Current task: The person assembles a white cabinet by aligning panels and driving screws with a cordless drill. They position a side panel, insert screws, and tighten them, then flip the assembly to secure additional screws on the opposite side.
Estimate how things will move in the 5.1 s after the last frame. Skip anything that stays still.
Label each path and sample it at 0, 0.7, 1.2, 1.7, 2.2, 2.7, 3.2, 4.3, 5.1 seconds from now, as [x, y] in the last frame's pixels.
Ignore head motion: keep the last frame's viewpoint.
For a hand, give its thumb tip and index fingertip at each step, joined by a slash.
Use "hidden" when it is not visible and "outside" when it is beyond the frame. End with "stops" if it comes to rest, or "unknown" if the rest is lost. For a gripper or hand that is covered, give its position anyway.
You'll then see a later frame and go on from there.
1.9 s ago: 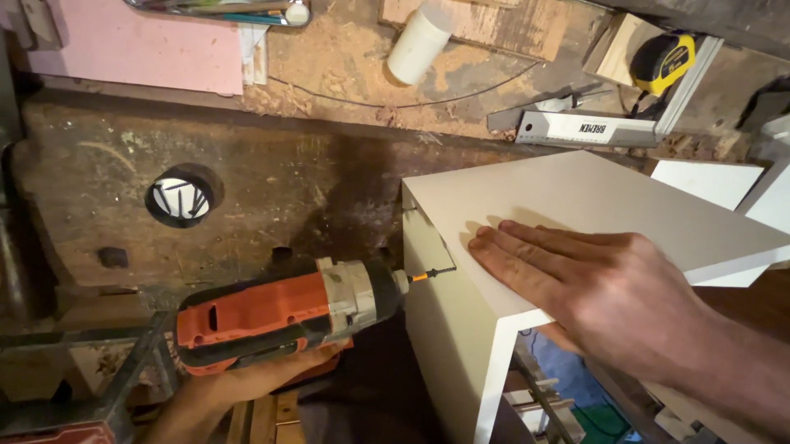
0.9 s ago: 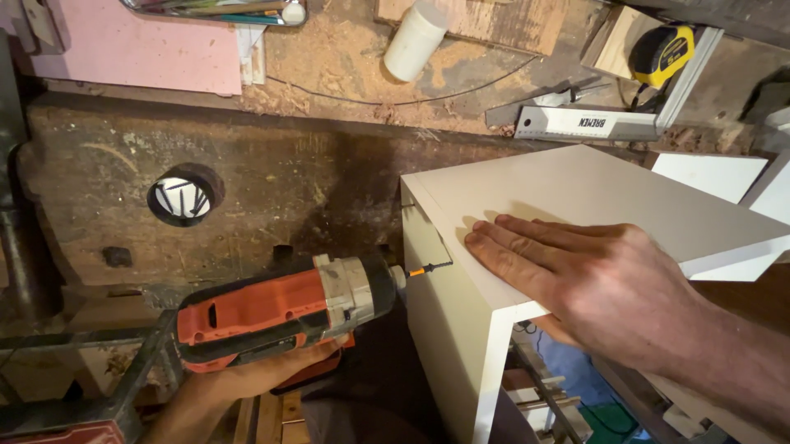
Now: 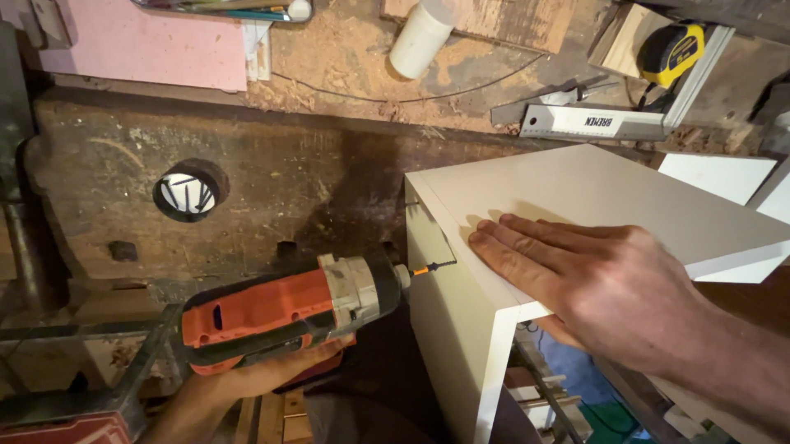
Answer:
orange and black cordless drill: [290, 312] [292, 313] [302, 313] [307, 310] [302, 315] [310, 313] [318, 304] [331, 294] [167, 376]
white L-shaped cabinet panel assembly: [527, 248] [523, 248] [523, 252] [524, 250] [523, 250] [522, 249] [522, 247] [524, 247] [499, 286]
left hand: [294, 316]/[332, 314] [297, 313]/[333, 303] [317, 323]/[347, 311] [289, 302]/[335, 298] [309, 301]/[342, 295] [325, 320]/[356, 302] [363, 333]/[349, 341] [373, 327]/[379, 327] [236, 347]/[224, 331]
right hand: [552, 269]/[481, 240] [551, 271]/[481, 239] [562, 275]/[478, 239] [552, 290]/[489, 244] [543, 280]/[483, 243] [550, 283]/[484, 248] [563, 281]/[488, 246] [567, 306]/[490, 249] [529, 318]/[489, 246]

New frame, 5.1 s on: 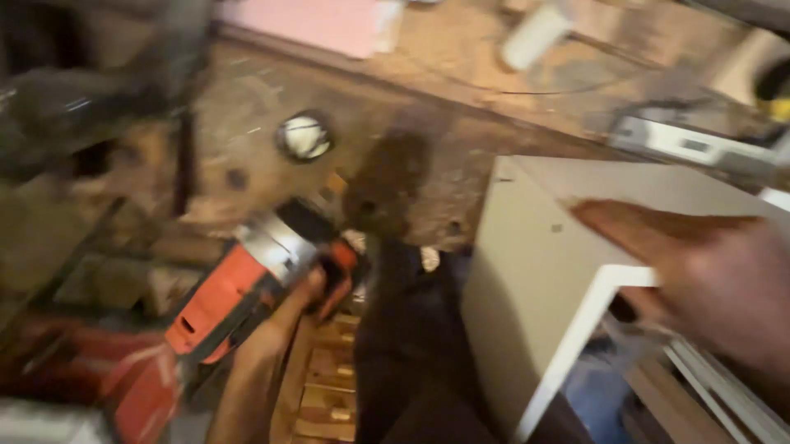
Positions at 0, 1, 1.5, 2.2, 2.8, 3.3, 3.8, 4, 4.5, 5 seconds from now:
orange and black cordless drill: [257, 281] [175, 213] stops
white L-shaped cabinet panel assembly: [580, 253] [622, 323] outside outside outside outside outside outside outside outside
left hand: [314, 273]/[303, 260] [361, 282]/[350, 249] [607, 335]/[600, 279] outside/[543, 408] outside/[454, 410] outside outside outside outside outside/[393, 422]
right hand: [605, 289]/[578, 212] [689, 332]/[622, 286] outside outside [743, 421]/[770, 403] outside outside outside outside/[726, 429] [731, 428]/[734, 410]

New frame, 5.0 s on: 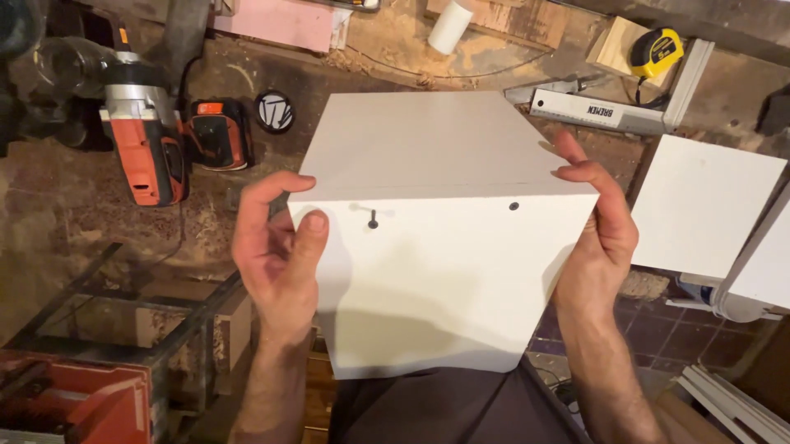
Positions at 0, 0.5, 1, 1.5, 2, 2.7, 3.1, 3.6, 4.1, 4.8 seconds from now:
white L-shaped cabinet panel assembly: [434, 224] [426, 236] [482, 223] [513, 243] [439, 233] [451, 229] [465, 228] [458, 231] [460, 231] [498, 221]
left hand: [317, 218]/[304, 190] [310, 231]/[299, 193] [331, 132]/[318, 128] [346, 209]/[338, 208] [325, 222]/[321, 196] [319, 220]/[331, 202] [324, 219]/[333, 203] [329, 226]/[330, 206] [336, 218]/[337, 203] [307, 219]/[315, 183]
right hand: [567, 196]/[563, 178] [560, 204]/[558, 188] [587, 54]/[565, 48] [554, 29]/[540, 34] [532, 75]/[532, 77] [556, 70]/[560, 64] [591, 67]/[599, 81] [574, 72]/[588, 71] [577, 74]/[575, 70] [556, 61]/[537, 63]

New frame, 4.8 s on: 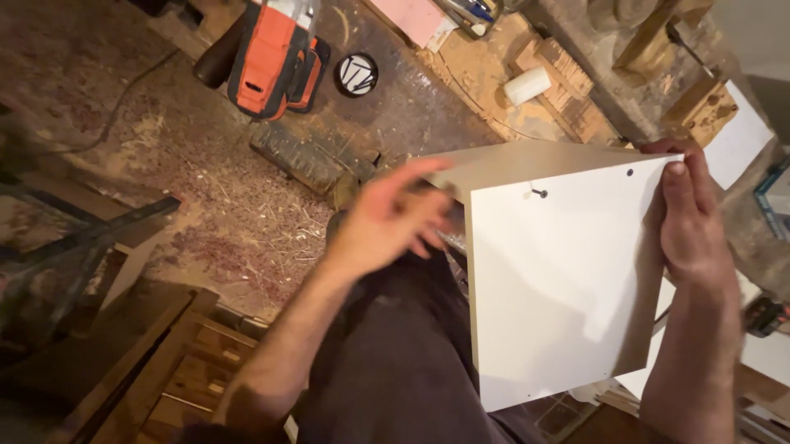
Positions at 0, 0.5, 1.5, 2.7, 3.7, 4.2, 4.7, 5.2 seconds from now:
orange and black cordless drill: [276, 57] [283, 51] [558, 193] [573, 234] [557, 236] [591, 242] [589, 233] [605, 241]
white L-shaped cabinet panel assembly: [558, 261] [567, 266] [593, 305] [599, 313] [607, 317] [593, 309] [585, 302] [596, 311]
left hand: [439, 195]/[447, 165] [320, 63]/[312, 58] [553, 250]/[522, 246] [568, 275]/[562, 280] [543, 270]/[546, 275] [559, 279]/[568, 282] [552, 253]/[551, 261] [556, 283]/[555, 292]
right hand: [679, 162]/[653, 155] [691, 171]/[657, 160] [704, 177]/[663, 172] [699, 192]/[664, 184] [707, 203]/[669, 192] [695, 189]/[663, 184] [686, 184]/[653, 179] [705, 188]/[666, 177]

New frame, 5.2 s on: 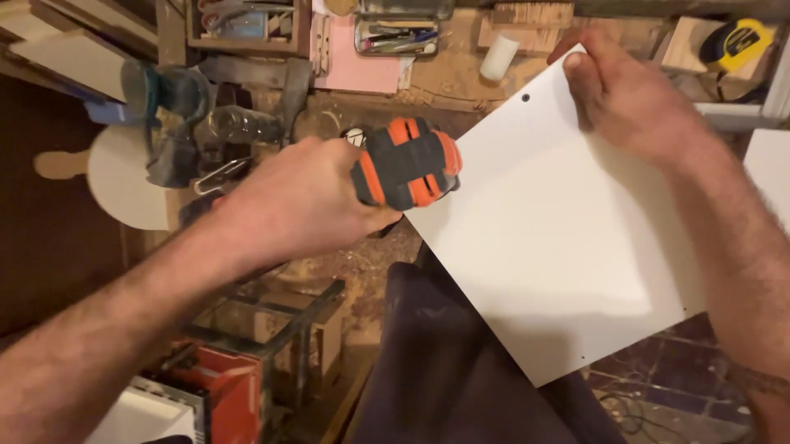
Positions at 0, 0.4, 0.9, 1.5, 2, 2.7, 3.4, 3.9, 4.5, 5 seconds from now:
orange and black cordless drill: [395, 166] [219, 125] [257, 159] [256, 152] stops
white L-shaped cabinet panel assembly: [565, 222] [512, 179] [495, 159] [490, 162] [500, 172] [492, 173] [438, 164] [450, 211] [475, 235] [461, 280]
left hand: [377, 215]/[362, 222] [257, 129]/[251, 126] [287, 152]/[295, 146] [291, 156]/[272, 149] [412, 225]/[400, 140] [481, 169]/[504, 56] [356, 200]/[363, 185] [411, 327]/[436, 322] [359, 246]/[381, 225] [377, 219]/[419, 231]
right hand: [574, 47]/[565, 55] [541, 26]/[532, 35] [549, 38]/[557, 46] [543, 36]/[551, 44] [531, 39]/[536, 45] [526, 32]/[522, 44] [528, 82]/[533, 74] [577, 443]/[695, 350] outside/[579, 407] outside/[454, 357]

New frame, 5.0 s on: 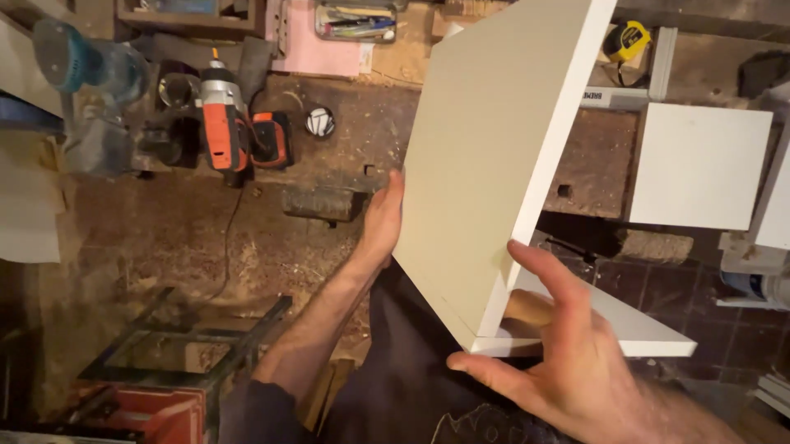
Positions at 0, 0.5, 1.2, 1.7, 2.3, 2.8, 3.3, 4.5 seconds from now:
orange and black cordless drill: [232, 123] [232, 123] [232, 123] [232, 123] [233, 131] [382, 85] [444, 94] [446, 94]
white L-shaped cabinet panel assembly: [500, 203] [508, 191] [600, 145] [530, 168] [531, 164] [548, 182] [567, 193] [563, 197]
left hand: [396, 169]/[427, 188] [418, 158]/[448, 174] [469, 176]/[499, 183] [410, 204]/[436, 225] [256, 123]/[253, 127] [393, 133]/[374, 101] [438, 135]/[416, 120] [433, 114]/[425, 109]
right hand: [460, 368]/[531, 249] [484, 326]/[556, 196] [597, 43]/[590, 20] [481, 33]/[480, 49] [467, 41]/[454, 65] [462, 44]/[469, 75] [483, 55]/[487, 81] [476, 57]/[487, 85]

